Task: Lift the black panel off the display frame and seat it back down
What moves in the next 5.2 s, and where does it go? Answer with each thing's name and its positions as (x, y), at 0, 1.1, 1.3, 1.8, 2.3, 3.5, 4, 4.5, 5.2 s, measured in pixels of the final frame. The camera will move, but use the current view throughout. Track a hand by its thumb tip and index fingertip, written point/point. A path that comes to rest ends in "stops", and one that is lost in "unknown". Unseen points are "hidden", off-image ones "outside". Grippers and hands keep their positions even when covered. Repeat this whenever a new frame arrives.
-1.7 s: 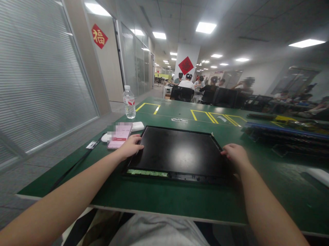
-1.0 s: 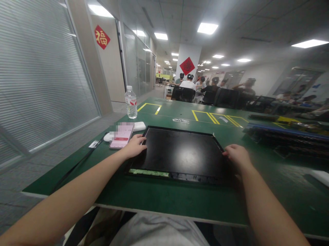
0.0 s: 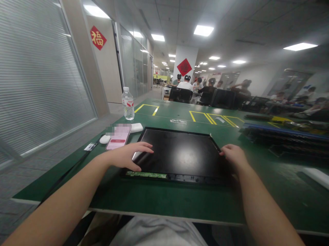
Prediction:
left hand: (139, 170)/(153, 154) (140, 167)/(153, 156) (144, 164)/(151, 151) (137, 150)/(146, 144) (134, 150)/(146, 147) (136, 148)/(147, 140) (140, 142)/(142, 133) (149, 145)/(146, 136) (147, 143)/(147, 134)

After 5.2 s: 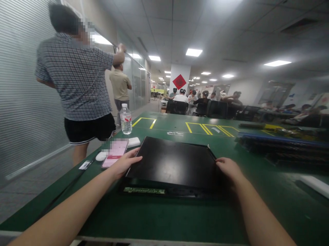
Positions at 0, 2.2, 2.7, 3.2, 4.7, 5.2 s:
flat black panel: (176, 161) hidden (230, 149) (227, 149) hidden (223, 148)
left hand: (144, 158)/(145, 148) (145, 167)/(149, 158) (145, 169)/(150, 164) stops

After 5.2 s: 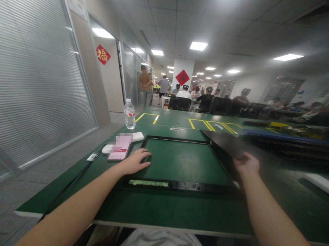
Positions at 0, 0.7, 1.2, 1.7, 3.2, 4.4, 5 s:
flat black panel: (226, 144) (216, 136) (190, 146) (178, 145) (176, 151) (177, 153) (177, 154)
left hand: (150, 163)/(152, 156) (149, 149)/(151, 145) (144, 142)/(149, 140) (137, 141)/(140, 137) (142, 143)/(141, 136) (145, 146)/(143, 140) (146, 147)/(145, 142)
right hand: (243, 153)/(245, 150) (246, 148)/(247, 144) (237, 147)/(235, 144) (219, 153)/(216, 153) (223, 153)/(222, 153) (225, 154)/(223, 155) (225, 155)/(224, 156)

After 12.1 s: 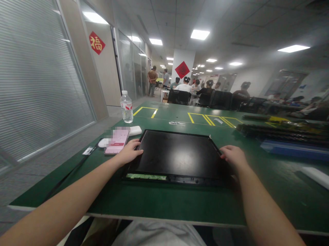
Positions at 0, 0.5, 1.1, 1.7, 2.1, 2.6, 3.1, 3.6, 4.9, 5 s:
left hand: (143, 151)/(143, 146) (143, 151)/(143, 146) (144, 152)/(143, 146) (142, 149)/(144, 147) (137, 151)/(144, 148) (138, 151)/(145, 148) (136, 150)/(144, 147) (143, 159)/(147, 147) (140, 170)/(153, 156) (141, 170)/(152, 155)
right hand: (221, 150)/(220, 152) (221, 150)/(220, 152) (221, 150)/(220, 152) (222, 150)/(220, 152) (222, 150)/(221, 152) (222, 150)/(220, 152) (222, 150)/(220, 152) (219, 150)/(217, 149) (212, 154)/(206, 152) (213, 153)/(207, 151)

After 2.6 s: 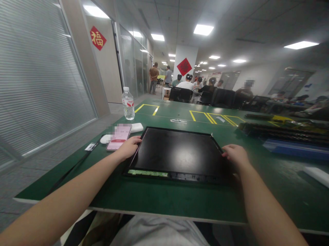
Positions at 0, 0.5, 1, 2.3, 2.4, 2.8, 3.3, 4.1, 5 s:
left hand: (139, 147)/(146, 145) (138, 146)/(145, 144) (144, 156)/(148, 144) (141, 167)/(154, 153) (143, 167)/(153, 152) (144, 147)/(145, 143) (138, 148)/(145, 144) (138, 147)/(146, 142) (141, 141)/(142, 133)
right hand: (223, 149)/(222, 150) (223, 149)/(222, 150) (221, 148)/(218, 148) (213, 153)/(207, 150) (214, 152)/(208, 149) (222, 151)/(217, 149) (222, 157)/(216, 152) (224, 155)/(217, 151) (224, 155)/(218, 151)

